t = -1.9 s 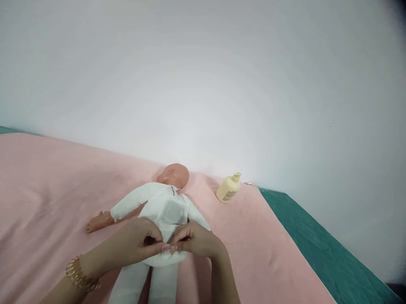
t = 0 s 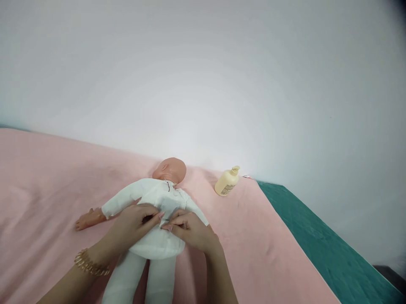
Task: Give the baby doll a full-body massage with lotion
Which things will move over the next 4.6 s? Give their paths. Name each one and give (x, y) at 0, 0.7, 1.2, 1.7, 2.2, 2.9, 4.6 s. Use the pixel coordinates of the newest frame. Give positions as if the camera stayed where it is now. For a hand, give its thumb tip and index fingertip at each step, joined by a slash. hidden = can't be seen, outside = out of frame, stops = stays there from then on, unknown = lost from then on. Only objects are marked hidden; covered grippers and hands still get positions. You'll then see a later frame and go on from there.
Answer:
left hand: (163, 213)/(153, 228) (163, 216)/(169, 204) (163, 216)/(169, 203) (164, 216)/(168, 202) (163, 215)/(168, 199) (163, 215)/(168, 201) (167, 255)/(153, 265)
right hand: (165, 227)/(160, 234) (174, 203)/(170, 196) (174, 201)/(167, 199) (172, 200)/(167, 195) (168, 203)/(167, 190) (167, 201)/(164, 192) (172, 249)/(180, 252)

